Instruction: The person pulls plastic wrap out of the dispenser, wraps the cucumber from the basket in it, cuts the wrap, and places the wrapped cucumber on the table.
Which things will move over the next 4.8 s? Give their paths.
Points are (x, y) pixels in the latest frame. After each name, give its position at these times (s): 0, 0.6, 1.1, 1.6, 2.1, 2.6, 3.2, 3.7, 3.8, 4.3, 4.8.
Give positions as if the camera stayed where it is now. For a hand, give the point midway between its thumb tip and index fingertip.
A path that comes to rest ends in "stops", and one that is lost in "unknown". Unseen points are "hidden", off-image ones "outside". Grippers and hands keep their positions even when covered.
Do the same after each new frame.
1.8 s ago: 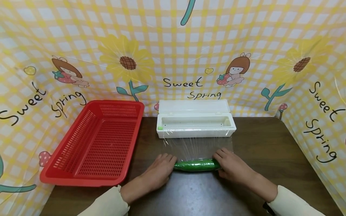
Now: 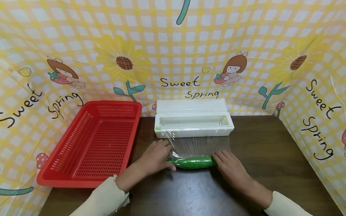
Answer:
green cucumber: (195, 162) (196, 163) (196, 162) (196, 161) (196, 161) (196, 160) (197, 159) (197, 159) (197, 159) (199, 158) (199, 156)
left hand: (169, 160) (181, 164) (178, 161) (180, 159) (180, 161) (181, 154) (185, 157) (187, 159) (187, 159) (188, 158) (186, 155)
right hand: (208, 158) (208, 157) (208, 157) (205, 157) (203, 158) (204, 160) (204, 159) (201, 158) (200, 157) (200, 155) (200, 154)

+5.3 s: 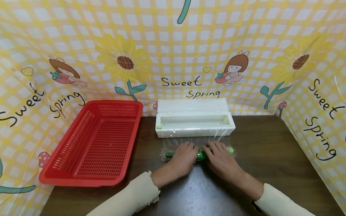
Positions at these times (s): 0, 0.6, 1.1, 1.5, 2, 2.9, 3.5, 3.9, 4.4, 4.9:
green cucumber: (200, 155) (200, 153) (200, 153) (199, 151) (199, 149) (198, 145) stops
left hand: (189, 154) (190, 151) (186, 151) (186, 150) (187, 149) (185, 143) stops
right hand: (199, 153) (200, 151) (199, 149) (198, 149) (200, 145) (197, 143) stops

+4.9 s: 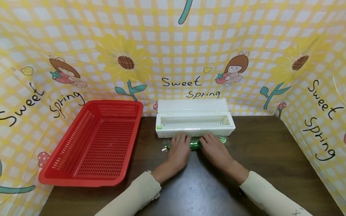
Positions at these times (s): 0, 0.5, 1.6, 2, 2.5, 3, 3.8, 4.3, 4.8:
left hand: (184, 142) (171, 139) (151, 129) (152, 128) (154, 127) (154, 127) stops
right hand: (196, 144) (195, 146) (174, 132) (161, 125) (155, 125) (153, 126) (152, 128) (158, 127) (157, 127)

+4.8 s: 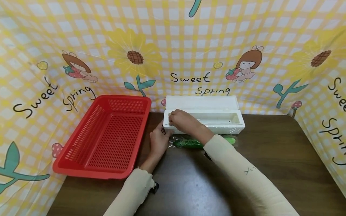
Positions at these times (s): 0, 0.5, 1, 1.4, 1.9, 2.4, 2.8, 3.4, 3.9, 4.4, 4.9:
clear plastic wrap sheet: (203, 137) (202, 137) (202, 137) (202, 137) (203, 136) (203, 136) (205, 136) (205, 137) (206, 137) (207, 144) (208, 148)
small green slide cutter: (171, 124) (169, 123) (194, 123) (214, 123) (241, 123) stops
left hand: (164, 125) (164, 124) (165, 124) (165, 125) (165, 125) (163, 123) (165, 128) (168, 130) (171, 129) (171, 139) (169, 149)
right hand: (165, 123) (163, 124) (165, 123) (180, 124) (233, 123) (238, 121) (235, 130) (231, 132) (231, 131) (232, 142) (235, 150)

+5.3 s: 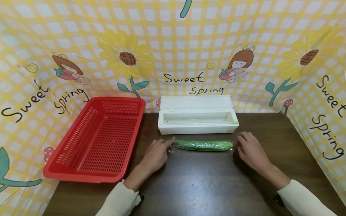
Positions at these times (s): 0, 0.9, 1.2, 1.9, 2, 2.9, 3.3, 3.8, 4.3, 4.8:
green cucumber: (203, 145) (202, 148) (202, 147) (199, 147) (199, 146) (196, 148) (194, 145) stops
clear plastic wrap sheet: (203, 146) (202, 148) (202, 148) (199, 147) (199, 146) (196, 148) (194, 145) stops
left hand: (164, 144) (193, 147) (195, 148) (197, 147) (197, 147) (195, 149) (192, 145) (191, 144) (191, 143) (194, 144)
right hand: (230, 145) (206, 147) (206, 148) (211, 149) (211, 150) (217, 136) (222, 134) (211, 142) (214, 142) (205, 145)

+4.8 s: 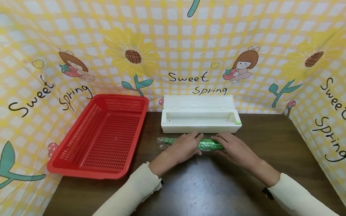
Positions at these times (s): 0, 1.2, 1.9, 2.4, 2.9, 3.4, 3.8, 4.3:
green cucumber: (196, 144) (202, 144) (203, 146) (204, 142) (204, 145) (205, 146) (200, 145) hidden
clear plastic wrap sheet: (196, 144) (202, 144) (203, 146) (204, 142) (204, 145) (205, 146) (200, 145) hidden
left hand: (197, 143) (184, 144) (184, 141) (178, 141) (177, 143) (183, 142) (192, 143) unknown
right hand: (208, 145) (218, 142) (218, 146) (222, 138) (222, 144) (219, 147) (214, 146) unknown

